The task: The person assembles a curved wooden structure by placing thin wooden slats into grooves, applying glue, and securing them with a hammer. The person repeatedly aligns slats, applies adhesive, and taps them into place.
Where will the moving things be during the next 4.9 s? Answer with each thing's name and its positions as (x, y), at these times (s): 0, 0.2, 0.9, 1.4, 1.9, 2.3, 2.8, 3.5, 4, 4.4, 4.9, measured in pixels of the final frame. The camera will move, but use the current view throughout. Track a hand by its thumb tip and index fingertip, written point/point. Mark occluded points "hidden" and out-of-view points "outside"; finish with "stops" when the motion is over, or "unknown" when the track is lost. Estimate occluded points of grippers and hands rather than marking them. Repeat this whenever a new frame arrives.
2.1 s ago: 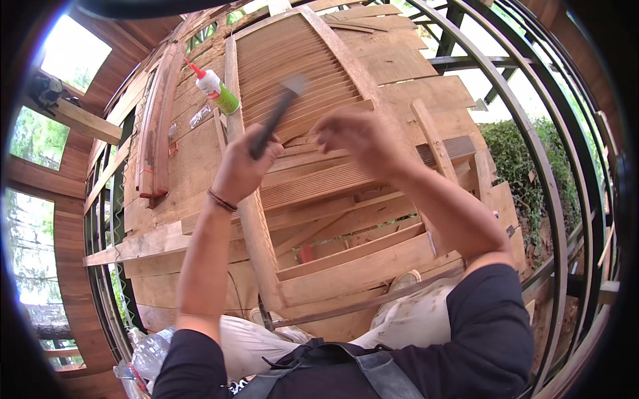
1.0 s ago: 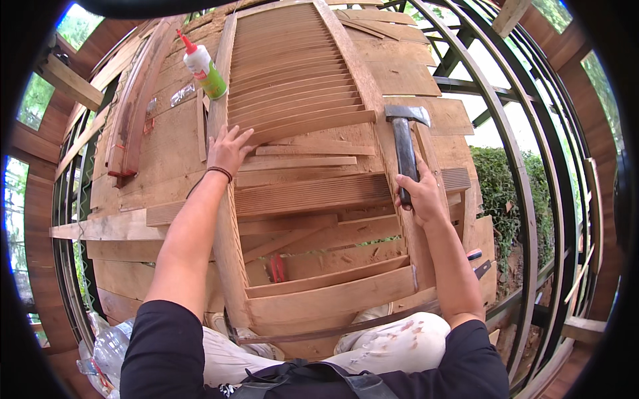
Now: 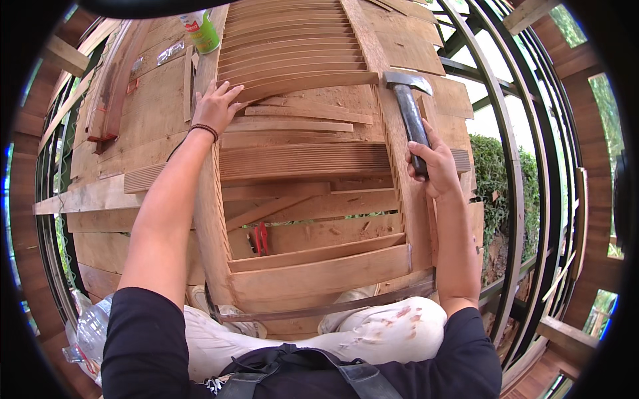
hatchet-style hammer with black handle: (411, 115) (412, 115) (423, 115) (417, 115) (422, 115) (414, 116) (418, 113) (225, 183) (105, 202) (107, 202) (119, 206)
left hand: (236, 104)/(240, 85) (235, 104)/(240, 84) (233, 104)/(237, 84) (234, 104)/(235, 84) (233, 104)/(236, 83) (233, 103)/(236, 83) (236, 103)/(238, 84) (212, 156)/(227, 166) (151, 156)/(158, 164) (121, 185)/(130, 194) (126, 201)/(121, 209)
right hand: (411, 145)/(419, 121) (406, 142)/(414, 118) (408, 138)/(415, 118) (407, 139)/(411, 118) (408, 135)/(414, 115) (408, 142)/(411, 118) (410, 137)/(416, 115) (285, 230)/(285, 168) (239, 258)/(223, 221) (280, 248)/(271, 226) (423, 250)/(430, 229)

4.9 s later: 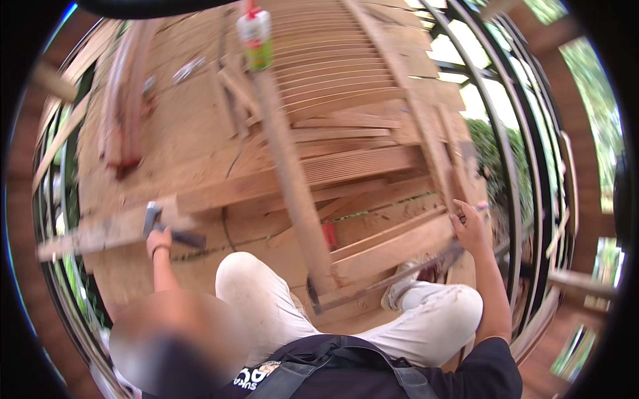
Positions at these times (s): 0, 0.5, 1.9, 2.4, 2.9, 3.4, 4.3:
hatchet-style hammer with black handle: (168, 231) hidden (225, 239) (225, 239) (225, 239) hidden hidden
hand saw with brown wooden handle: (444, 259) (444, 259) (462, 257) (518, 201) (463, 178) (451, 168) (447, 161)
thin wooden louver slat: (345, 102) (345, 102) (345, 102) (345, 102) (333, 97) (328, 95) (321, 94)
left hand: (164, 226)/(159, 235) (320, 176)/(313, 163) (302, 178)/(297, 150) (291, 179)/(284, 152) (377, 84)/(368, 75) (382, 80)/(370, 80) (380, 80)/(363, 81)
right hand: (453, 217)/(455, 202) (392, 330)/(394, 330) (431, 278)/(437, 273) (486, 250)/(491, 235) (450, 229)/(459, 217) (444, 211)/(450, 207) (445, 204)/(449, 201)

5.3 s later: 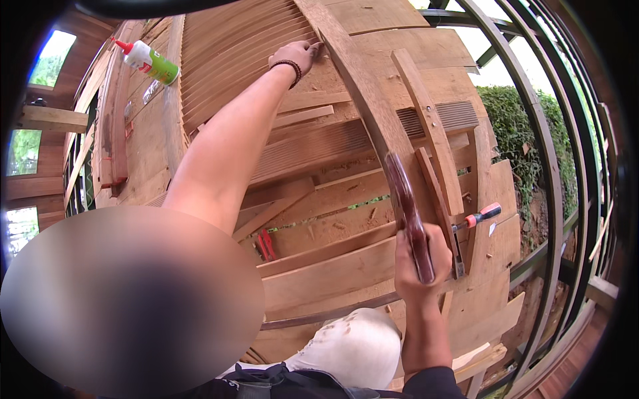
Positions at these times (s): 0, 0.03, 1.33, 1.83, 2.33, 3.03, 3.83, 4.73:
hand saw with brown wooden handle: (383, 155) (380, 150) (389, 147) (390, 119) (378, 113) (364, 125) (361, 144) (359, 154)
thin wooden louver slat: (250, 82) (249, 83) (253, 78) (256, 69) (252, 74) (251, 82) stops
left hand: (318, 45)/(306, 49) (320, 46)/(307, 49) (319, 58)/(304, 48) (319, 57)/(303, 47) (313, 62)/(305, 51) (316, 57)/(316, 52) (317, 63)/(319, 55) (317, 61)/(320, 55)
right hand: (397, 221)/(404, 221) (395, 214)/(402, 213) (395, 215)/(400, 215) (382, 188)/(390, 187) (383, 183)/(388, 182) (395, 197)/(402, 196) (406, 227)/(412, 226) (406, 226)/(412, 224)

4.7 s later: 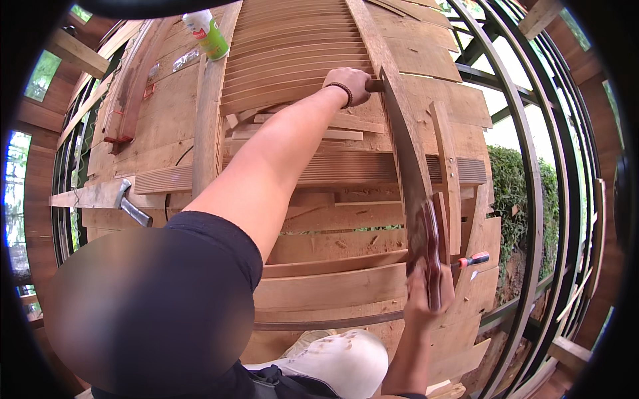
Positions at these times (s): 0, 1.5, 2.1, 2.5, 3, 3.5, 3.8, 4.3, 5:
hand saw with brown wooden handle: (416, 190) (456, 309) (446, 303) (446, 299) (454, 296) stops
thin wooden louver slat: (298, 93) (292, 94) (297, 92) (303, 91) (310, 99) (324, 106) stops
left hand: (362, 90)/(365, 85) (351, 97)/(357, 78) (269, 123)/(269, 92) (264, 117)/(266, 90) (257, 128)/(261, 97) (261, 119)/(268, 92) (258, 117)/(268, 92) (262, 129)/(268, 103) (260, 115)/(263, 93)
right hand: (414, 258)/(419, 257) (423, 336)/(429, 335) (387, 333)/(398, 325) (394, 325)/(401, 321) (364, 381)/(363, 375) outside outside (387, 394)/(399, 393) (371, 206)/(386, 208)

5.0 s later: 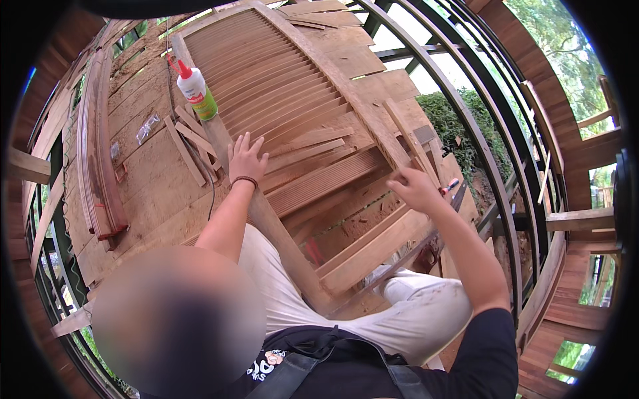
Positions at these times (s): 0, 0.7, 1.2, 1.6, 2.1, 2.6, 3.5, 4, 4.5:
thin wooden louver slat: (298, 124) (291, 136) stops
left hand: (265, 155)/(259, 136) (258, 162)/(256, 146) (257, 163)/(258, 145) (257, 163)/(258, 145) (252, 166)/(251, 150) stops
right hand: (389, 182)/(394, 180) (326, 107)/(325, 119) stops

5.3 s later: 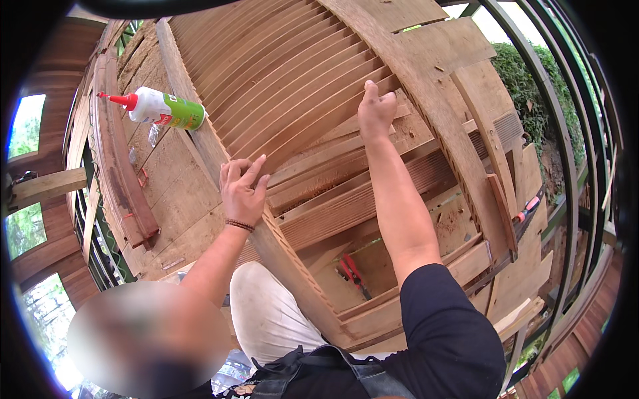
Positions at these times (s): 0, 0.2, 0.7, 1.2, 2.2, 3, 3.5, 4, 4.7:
thin wooden louver slat: (323, 117) (325, 116) (324, 119) (322, 117) (324, 119) (317, 132) (313, 128) (318, 126) (323, 129)
left hand: (266, 177)/(263, 157) (266, 176)/(264, 156) (265, 177)/(262, 157) (266, 176)/(263, 156) (268, 175)/(264, 153) (270, 175)/(265, 158) (270, 173)/(265, 156) (273, 169)/(263, 152) (220, 154)/(225, 167)
right hand: (368, 79)/(371, 98) (369, 79)/(371, 98) (369, 81)/(372, 100) (368, 78)/(372, 96) (369, 82)/(376, 94) (308, 150)/(315, 119) (309, 147)/(316, 116) (359, 98)/(371, 109) (335, 99)/(341, 113)

